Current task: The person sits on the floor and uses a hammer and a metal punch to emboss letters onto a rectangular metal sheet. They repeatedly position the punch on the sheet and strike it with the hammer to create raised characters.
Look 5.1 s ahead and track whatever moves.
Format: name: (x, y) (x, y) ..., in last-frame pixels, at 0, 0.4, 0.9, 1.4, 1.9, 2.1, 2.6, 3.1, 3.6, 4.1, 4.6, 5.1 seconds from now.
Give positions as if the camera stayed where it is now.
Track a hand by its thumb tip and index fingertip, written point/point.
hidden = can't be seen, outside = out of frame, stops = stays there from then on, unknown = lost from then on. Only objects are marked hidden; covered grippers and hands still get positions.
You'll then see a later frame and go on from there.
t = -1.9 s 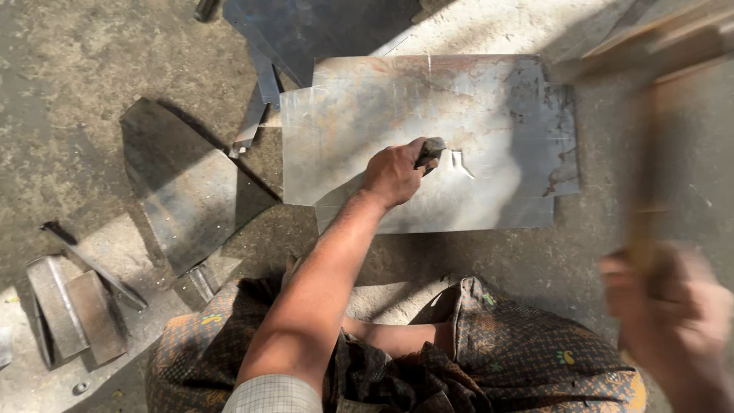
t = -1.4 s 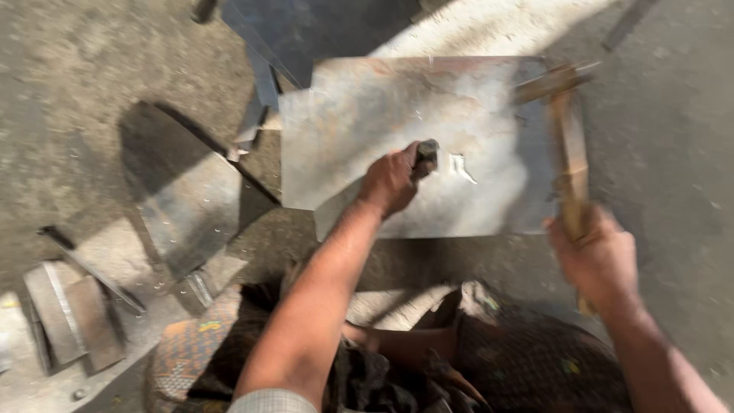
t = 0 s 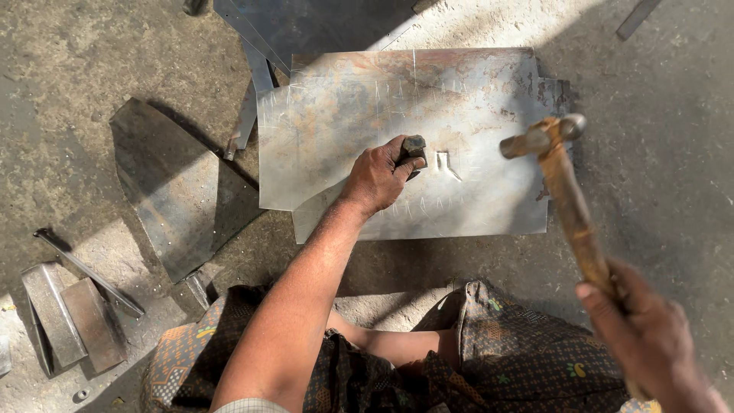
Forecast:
ball-peen hammer with bamboo handle: (577, 224) (573, 220) (700, 184) (569, 197) (715, 196) (660, 255) (616, 175) (519, 201) (556, 202) (550, 197) (592, 170) (682, 298)
short steel chisel punch: (412, 150) (416, 150) (423, 154) (416, 152) (427, 146) (433, 147) (426, 145) (432, 151) (396, 145) (400, 146) (404, 147) (377, 148)
left hand: (423, 163)/(416, 150) (425, 163)/(418, 151) (428, 167)/(417, 152) (423, 164)/(415, 150) (435, 161)/(425, 143) (432, 162)/(427, 143) (435, 155)/(426, 139) (429, 161)/(429, 147) (407, 159)/(403, 143) (410, 160)/(405, 145) (411, 160)/(403, 146) (386, 153)/(381, 146)
right hand: (587, 289)/(597, 274) (566, 302)/(578, 277) (619, 269)/(627, 251) (567, 272)/(589, 274) (640, 286)/(646, 266) (587, 247)/(588, 250) (607, 263)/(622, 264) (537, 262)/(558, 259) (548, 273)/(567, 273) (541, 275)/(560, 268) (539, 251)/(556, 247) (680, 262)/(675, 263)

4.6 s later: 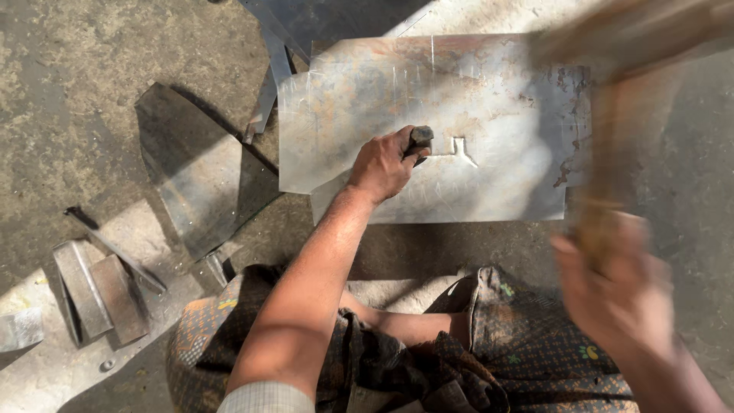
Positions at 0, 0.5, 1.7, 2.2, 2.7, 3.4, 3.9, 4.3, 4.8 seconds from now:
ball-peen hammer with bamboo handle: (608, 161) (698, 293) outside (708, 289) (717, 312) (628, 216) outside (691, 229) (645, 202)
short steel chisel punch: (419, 140) (392, 140) (299, 183) (328, 158) (343, 131) (394, 172) (414, 211) (389, 223) (281, 153)
embossed metal sheet with notched corners: (436, 130) (436, 130) (434, 142) (452, 155) (456, 157) (484, 184) (692, 162) (644, 125) (534, 133)
rusty anvil block with a hole: hidden hidden hidden hidden hidden (387, 119) (432, 150) (410, 157) (345, 155)
left hand: (425, 152)/(418, 139) (401, 144)/(396, 139) (311, 184)/(295, 188) (339, 162)/(319, 155) (356, 140)/(329, 117) (394, 181)/(373, 146) (427, 198)/(416, 206) (394, 213)/(398, 211) (299, 143)/(294, 165)
right hand: (553, 241)/(570, 237) (697, 257)/(691, 258) (670, 313)/(675, 317) (633, 346)/(643, 337) (643, 368)/(656, 366) (585, 224)/(576, 222) (717, 222)/(723, 231) (654, 219)/(664, 230) (586, 201)/(599, 199)

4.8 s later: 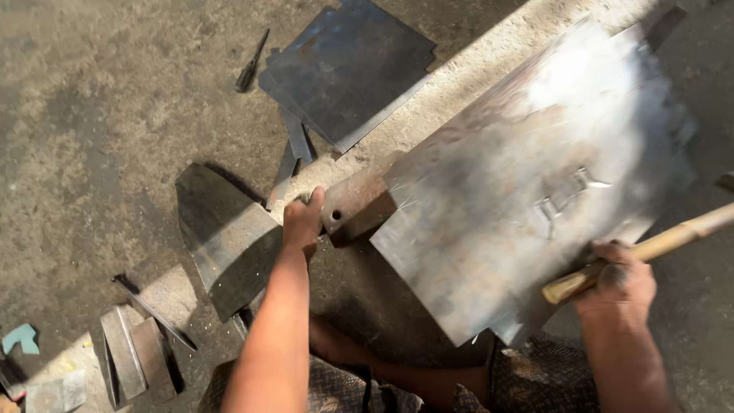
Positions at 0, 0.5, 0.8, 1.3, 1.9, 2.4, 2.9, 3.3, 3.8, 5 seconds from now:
ball-peen hammer with bamboo handle: (659, 244) (566, 231) (522, 231) (524, 230) (477, 220) (524, 230) (569, 271) (533, 270) (512, 245) (527, 235)
short steel chisel punch: (306, 201) (275, 210) (296, 195) (346, 195) (337, 172) (377, 173) (380, 173) (380, 174) (385, 177) (379, 177)
embossed metal sheet with notched corners: (539, 184) (463, 202) (434, 203) (417, 213) (398, 217) stops
left hand: (322, 192)/(317, 211) (239, 193)/(284, 197) (307, 187)/(311, 181) (356, 195)/(359, 192) (350, 177)/(349, 170) (393, 182)/(386, 175) stops
right hand: (600, 243)/(613, 241) (513, 249)/(530, 241) (473, 266)/(486, 257) (475, 273)/(486, 263) (445, 263)/(454, 254) (485, 281)/(499, 270) (557, 351)/(556, 336) (525, 341)/(547, 333) (516, 330)/(536, 298) (530, 314)/(558, 325)

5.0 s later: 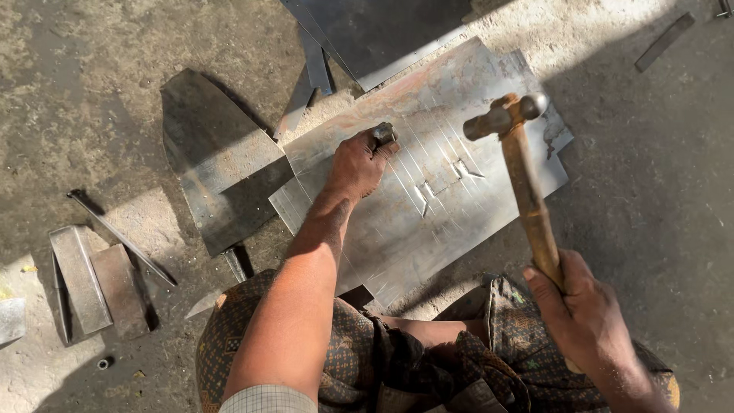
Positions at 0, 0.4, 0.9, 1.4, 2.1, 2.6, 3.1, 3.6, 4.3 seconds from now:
ball-peen hammer with bamboo handle: (529, 201) (664, 236) (524, 204) (671, 285) (566, 173) (478, 172) (640, 166) (506, 164) (671, 289)
short steel chisel punch: (382, 135) (392, 136) (383, 136) (396, 135) (389, 131) (386, 137) (392, 130) (391, 133) (397, 124)
left hand: (399, 146)/(391, 138) (405, 144)/(395, 137) (397, 145)/(387, 142) (410, 145)/(399, 139) (406, 140)/(396, 134) (403, 141)/(394, 131) (408, 140)/(397, 136) (407, 142)/(389, 136) (412, 135)/(399, 136)
right hand: (526, 271)/(546, 282) (587, 257)/(583, 253) (524, 269)/(548, 278) (676, 248)/(664, 243) (560, 258)/(572, 265) (508, 229)/(526, 225) (601, 248)/(601, 248) (521, 234)/(537, 229) (705, 242)/(674, 257)

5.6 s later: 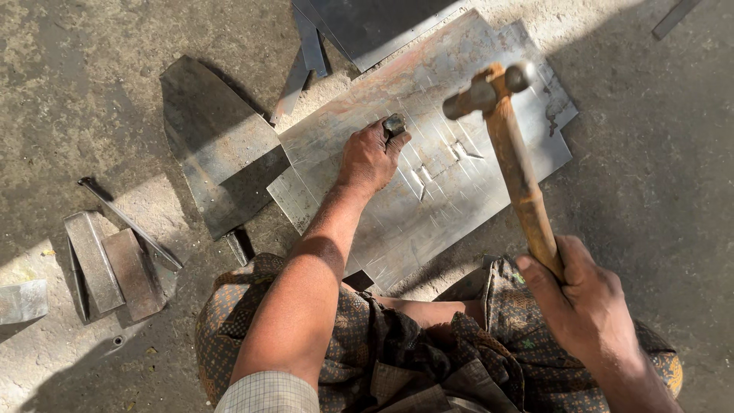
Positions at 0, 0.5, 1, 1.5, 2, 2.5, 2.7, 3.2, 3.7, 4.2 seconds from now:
ball-peen hammer with bamboo handle: (521, 184) (548, 140) (519, 154) (669, 232) (536, 166) (520, 166) (613, 129) (503, 157) (522, 190) (508, 197)
short steel chisel punch: (392, 127) (396, 132) (381, 133) (403, 131) (383, 126) (390, 127) (395, 130) (388, 125) (379, 115) (392, 109)
left hand: (408, 134)/(397, 132) (409, 139)/(397, 132) (400, 142)/(390, 134) (415, 139)/(400, 132) (404, 135)/(390, 134) (409, 136)/(394, 139) (411, 137)/(395, 135) (405, 136)/(389, 132) (398, 122)/(387, 113) (416, 119)/(390, 115)
right hand: (522, 260)/(540, 268) (547, 223)/(557, 227) (534, 234)/(550, 237) (572, 234)/(580, 229) (536, 243)/(566, 257) (532, 249)/(555, 257) (588, 241)/(597, 240) (521, 237)/(536, 244) (518, 255)/(534, 265) (509, 258)/(525, 272)

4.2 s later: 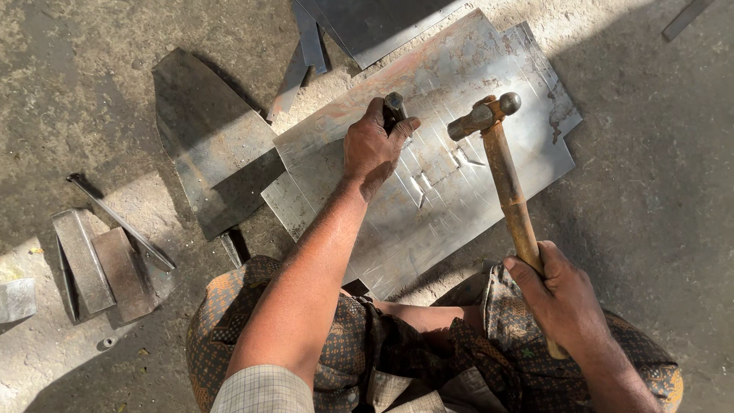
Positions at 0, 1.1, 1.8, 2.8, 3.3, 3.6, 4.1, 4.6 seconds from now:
ball-peen hammer with bamboo handle: (512, 201) (552, 194) (684, 238) (506, 187) (495, 181) (493, 192) (508, 200) (544, 187)
short steel chisel punch: (396, 110) (398, 115) (411, 127) (392, 109) (362, 108) (323, 157) (249, 223) (213, 99)
embossed metal sheet with notched corners: (421, 155) (421, 155) (421, 155) (421, 155) (421, 155) (421, 155) (406, 176) (502, 180)
left hand: (420, 121)/(394, 117) (418, 129)/(394, 118) (422, 139)/(403, 122) (413, 123)/(393, 120) (377, 107)/(368, 110) (336, 146)/(323, 139) (254, 213)/(231, 229) (217, 65)/(217, 86)
right hand: (511, 263)/(527, 276) (542, 258)/(566, 269) (591, 277)/(593, 266) (508, 252)/(530, 263) (491, 242)/(505, 252) (480, 239)/(487, 256) (484, 237)/(488, 254) (517, 217)/(519, 222)

